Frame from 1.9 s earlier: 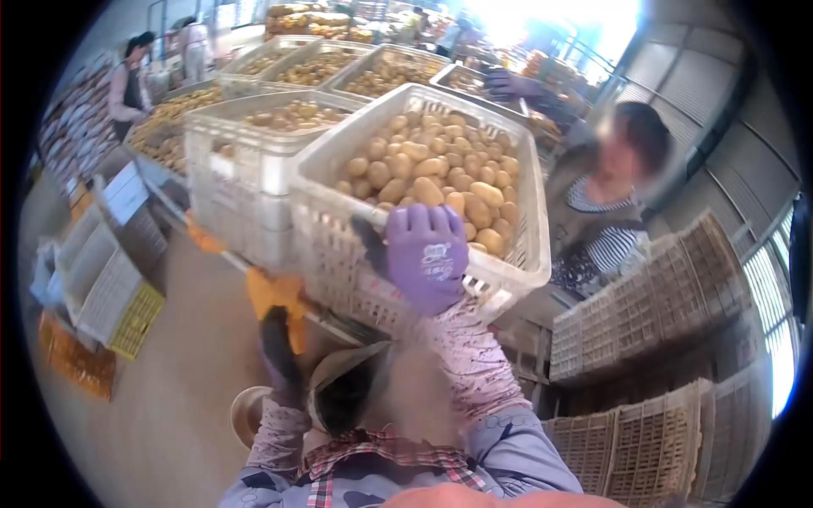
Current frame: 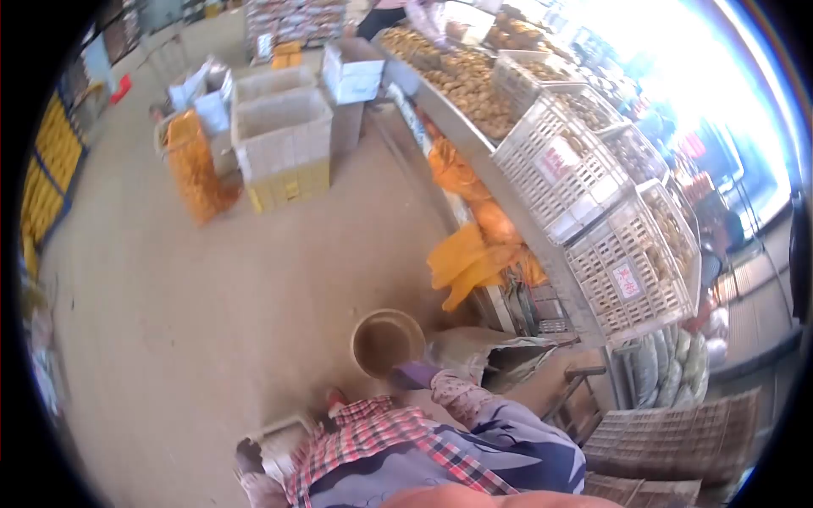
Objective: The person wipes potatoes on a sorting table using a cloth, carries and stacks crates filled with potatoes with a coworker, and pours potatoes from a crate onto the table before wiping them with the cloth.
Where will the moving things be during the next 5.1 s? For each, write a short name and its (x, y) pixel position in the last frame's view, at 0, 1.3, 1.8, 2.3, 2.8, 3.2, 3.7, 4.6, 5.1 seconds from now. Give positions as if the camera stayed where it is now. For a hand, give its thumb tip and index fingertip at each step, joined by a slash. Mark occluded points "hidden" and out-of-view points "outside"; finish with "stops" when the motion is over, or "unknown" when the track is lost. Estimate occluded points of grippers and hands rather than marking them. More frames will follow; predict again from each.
white plastic crate of potatoes: (559, 165) (559, 165) (578, 164) (574, 171) (550, 152) (549, 157) (558, 174) stops
left hand: (244, 438)/(247, 433) (401, 104)/(404, 108) (533, 85)/(545, 81) (564, 105)/(553, 104) (517, 76)/(507, 76) (519, 66)/(520, 63) (398, 112)/(399, 114) (425, 74)/(427, 76) (414, 52)/(416, 54)
right hand: (396, 372)/(397, 373) (504, 86)/(512, 74) (582, 147)/(594, 142) (578, 133)/(589, 141) (541, 116)/(559, 116) (554, 109)/(564, 108) (468, 88)/(478, 84) (482, 139)/(491, 146) (491, 110)/(500, 117)

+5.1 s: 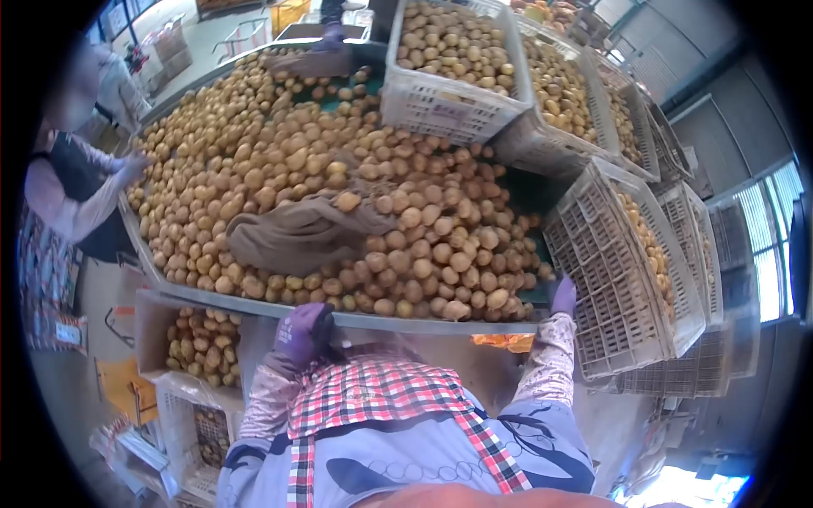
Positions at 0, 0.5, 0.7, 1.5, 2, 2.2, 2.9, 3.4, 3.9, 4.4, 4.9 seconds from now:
brown wiping cloth: (305, 232) (293, 232) (299, 231) (324, 229) (239, 57) (247, 146) (258, 194) (265, 148) (277, 168) (271, 215) (276, 178)
left hand: (333, 321)/(330, 311) (286, 267)/(268, 238) (293, 257)/(268, 225) (279, 267)/(273, 264) (131, 107)/(119, 97) (149, 155)/(147, 139) (235, 232)/(213, 210) (248, 149)/(232, 135) (246, 194)/(247, 176) (229, 223)/(218, 204) (245, 166)/(235, 156)
right hand: (548, 275)/(557, 267) (352, 247)/(356, 215) (346, 223)/(344, 197) (361, 184)/(352, 180) outside (259, 48)/(265, 36) (250, 179)/(249, 143) (254, 134)/(257, 114) (268, 166)/(270, 159) (297, 218)/(292, 189) (249, 168)/(258, 142)

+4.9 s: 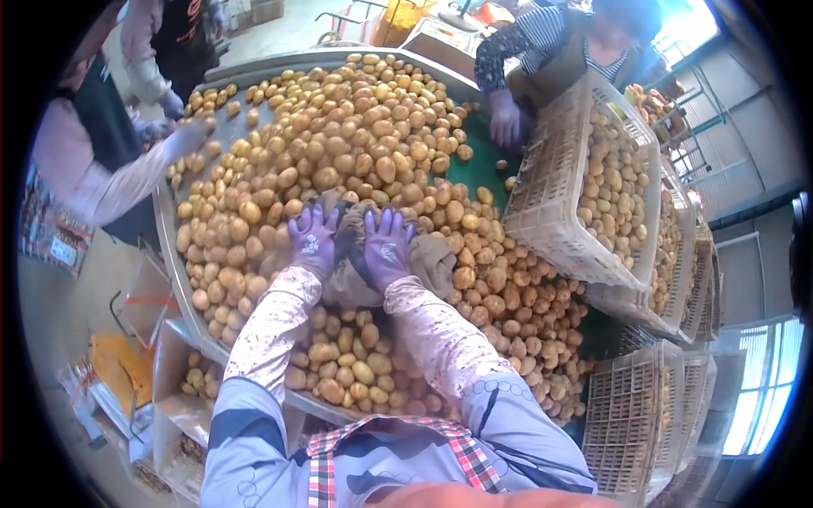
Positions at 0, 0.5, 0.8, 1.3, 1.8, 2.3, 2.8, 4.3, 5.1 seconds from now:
white plastic crate of potatoes: (588, 180) (588, 180) (588, 180) (572, 156) (560, 185) (560, 152) (560, 103) (709, 121) (709, 121)
brown wiping cloth: (375, 254) (382, 302) (523, 381) (523, 381) (523, 381) (523, 381) (523, 381) (519, 389) (629, 407)
left hand: (346, 234)/(332, 210) (379, 322)/(369, 305) (523, 302)/(528, 276) (532, 261)/(539, 246) (446, 296)/(439, 279) (441, 182)/(434, 174) (497, 251)/(503, 232) (511, 308)/(510, 283) (554, 350)/(557, 327)
right hand: (354, 245)/(372, 212) (415, 316)/(416, 300) (586, 345)/(579, 336) (633, 236)/(642, 220) (607, 258)/(617, 246) (577, 257)/(563, 255) (614, 239)/(600, 231) (554, 389)/(560, 378) (732, 356)/(732, 346)

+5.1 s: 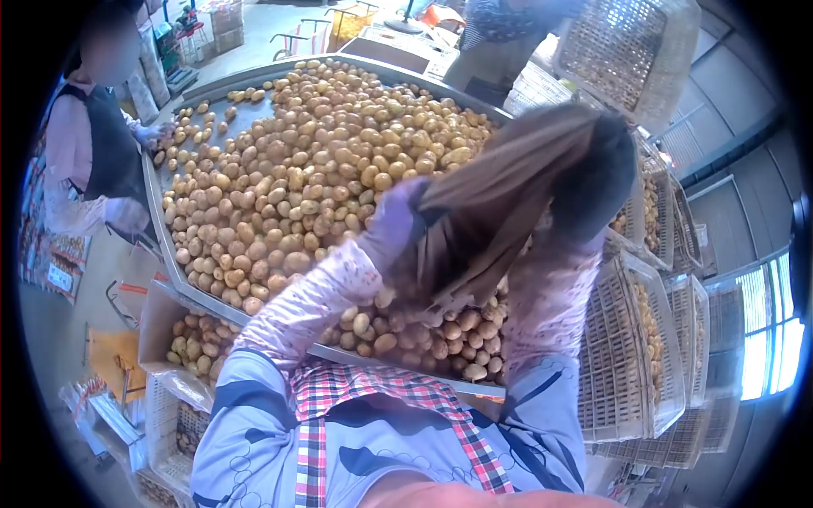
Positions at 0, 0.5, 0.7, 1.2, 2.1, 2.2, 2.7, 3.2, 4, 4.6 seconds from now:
brown wiping cloth: (502, 203) (368, 197) (361, 208) (328, 198) (361, 239) (354, 225) (318, 231) (333, 222) (329, 222) (312, 221)
left hand: (441, 203)/(439, 185) (350, 147)/(342, 119) (351, 180)/(342, 152) (320, 163)/(311, 140) (337, 197)/(327, 175) (334, 183)/(325, 161) (299, 200)/(297, 180) (316, 175)/(312, 163) (305, 174)/(300, 169) (360, 246)/(362, 231)
right hand: (602, 125)/(593, 114) (418, 127)/(423, 103) (357, 156)/(367, 132) (322, 147)/(336, 132) (396, 206)/(410, 183) (373, 178)/(395, 153) (363, 200)/(356, 187) (420, 152)/(424, 138) (349, 167)/(351, 155) (376, 244)/(396, 219)

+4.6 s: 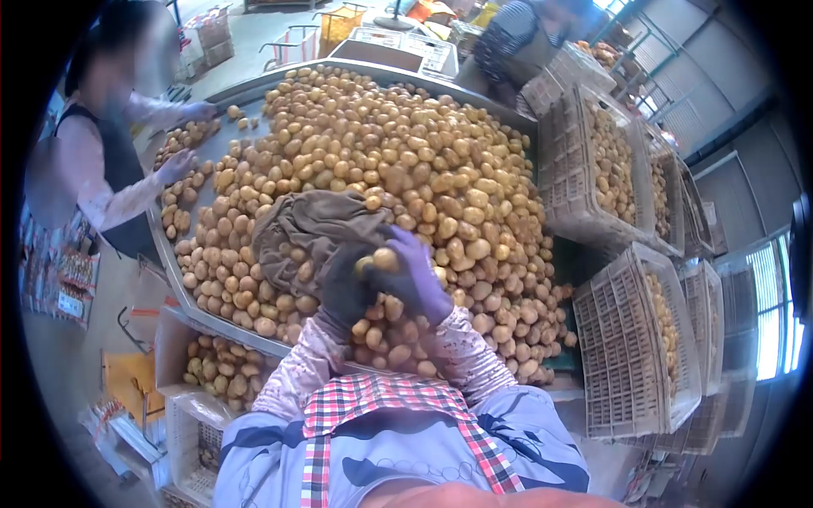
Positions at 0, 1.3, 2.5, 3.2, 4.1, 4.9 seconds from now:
handful of potatoes: (377, 262) (350, 315) (261, 482) (219, 439) (196, 423) hidden
left hand: (365, 267)/(366, 250) (349, 287)/(355, 272) (253, 481)/(252, 478) (203, 430)/(205, 419) (179, 426)/(182, 416) (334, 318)/(310, 289)
right hand: (382, 261)/(400, 234) (429, 221)/(439, 195) (231, 386)/(223, 368) (313, 294)/(312, 270) (333, 286)/(335, 269) (338, 257)/(341, 238)

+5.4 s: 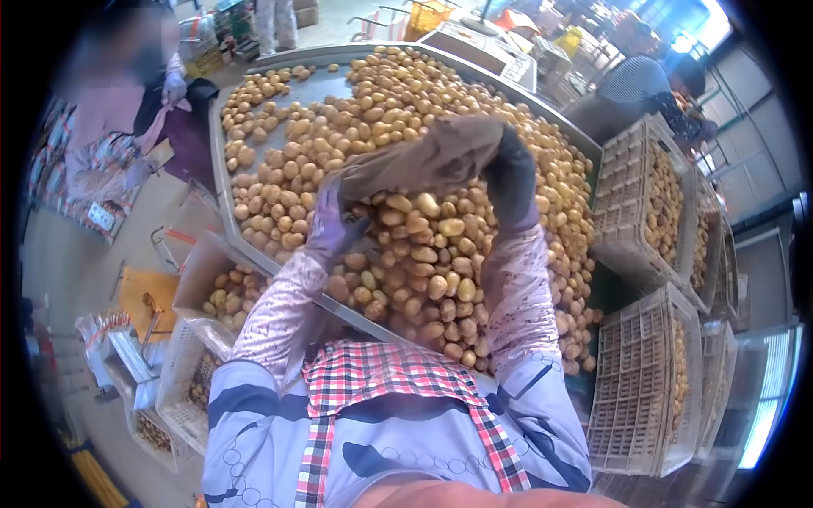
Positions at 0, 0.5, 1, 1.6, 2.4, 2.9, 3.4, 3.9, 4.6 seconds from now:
brown wiping cloth: (426, 159) (505, 219) (421, 185) (408, 191) (404, 175) (395, 213) (396, 236) (376, 186) (371, 150)
left hand: (365, 213)/(342, 175) (396, 196)/(401, 168) (408, 174)/(401, 145) (357, 191)/(364, 189) (395, 181)/(385, 157) (367, 261)/(370, 246) (380, 283)/(377, 253) (355, 229)/(354, 217) (321, 171)/(307, 157)
right hand: (493, 150)/(483, 134) (605, 219)/(611, 193) (447, 180)/(451, 161) (463, 198)/(465, 186) (419, 169)/(422, 149) (458, 231)/(465, 216) (430, 281)/(423, 261) (394, 213)/(392, 191) (368, 139)/(372, 119)

